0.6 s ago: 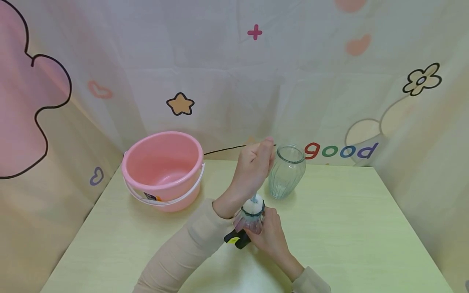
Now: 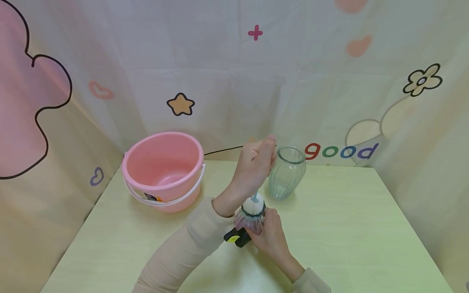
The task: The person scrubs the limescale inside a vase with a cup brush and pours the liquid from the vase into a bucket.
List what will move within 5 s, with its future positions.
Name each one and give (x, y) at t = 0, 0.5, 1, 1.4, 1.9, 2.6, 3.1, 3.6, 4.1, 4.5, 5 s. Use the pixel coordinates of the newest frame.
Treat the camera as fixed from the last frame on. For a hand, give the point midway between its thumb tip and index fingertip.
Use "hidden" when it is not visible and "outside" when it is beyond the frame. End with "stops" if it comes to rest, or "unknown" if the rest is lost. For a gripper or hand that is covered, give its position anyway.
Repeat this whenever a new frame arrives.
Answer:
blue cup brush with white sponge head: (255, 193) (256, 190) (257, 188) (259, 178) (253, 169) (235, 173) (228, 181) (231, 179) (229, 182) (227, 183) (223, 189)
left hand: (269, 153) (271, 152) (271, 150) (271, 141) (262, 130) (234, 157) (230, 174) (229, 176) (232, 178) (231, 178) (222, 186)

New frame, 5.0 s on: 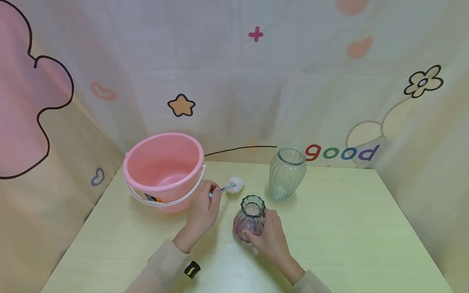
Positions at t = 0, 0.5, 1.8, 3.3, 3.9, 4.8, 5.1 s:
blue cup brush with white sponge head: (224, 190) (223, 194) (226, 205) (225, 212) stops
left hand: (222, 187) (217, 194) (211, 221) (212, 218) (187, 207) (139, 185) (131, 175)

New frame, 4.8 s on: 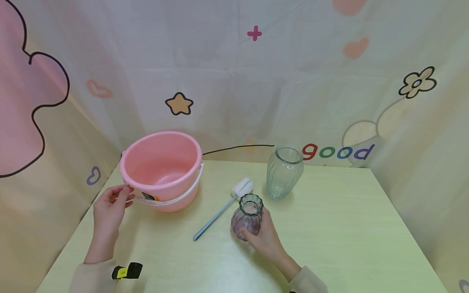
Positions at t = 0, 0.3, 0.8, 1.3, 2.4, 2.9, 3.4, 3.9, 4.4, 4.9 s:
purple ribbed glass vase: (248, 218) (248, 218) (248, 217) (245, 211) (235, 161) (223, 145) (209, 133) (199, 130) (195, 127) (194, 129)
left hand: (137, 184) (128, 174) (129, 167) (130, 165) stops
right hand: (250, 213) (250, 213) (250, 213) (247, 207) (236, 161) (227, 146) (211, 136) (204, 134) (199, 130) (197, 135)

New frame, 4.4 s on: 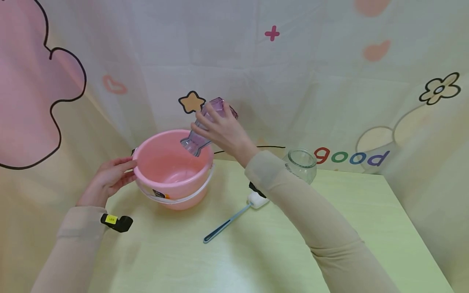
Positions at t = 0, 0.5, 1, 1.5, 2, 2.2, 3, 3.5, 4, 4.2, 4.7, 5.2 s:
purple ribbed glass vase: (208, 127) (207, 128) (205, 132) (204, 134) (205, 132) (207, 132) (217, 129) (235, 142) (247, 163) (251, 172) (261, 194) (279, 209)
left hand: (144, 158) (144, 159) (144, 159) (145, 159) (146, 159) (146, 159) (151, 149) (202, 155) (236, 165) (243, 170) (256, 190) (273, 203)
right hand: (212, 130) (210, 134) (206, 139) (206, 139) (209, 138) (209, 134) (223, 133) (238, 140) (248, 160) (251, 169) (261, 193) (280, 207)

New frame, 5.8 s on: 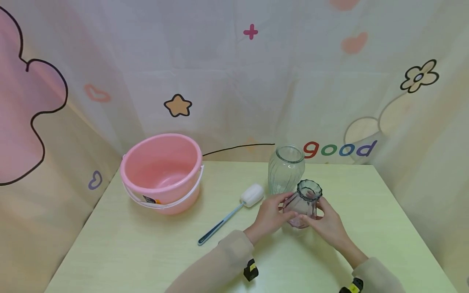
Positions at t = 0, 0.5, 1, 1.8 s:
purple ribbed glass vase: (303, 205) (322, 200) (329, 197) hidden
left hand: (293, 199) (310, 193) (317, 191) unknown
right hand: (301, 201) (319, 195) (327, 193) unknown

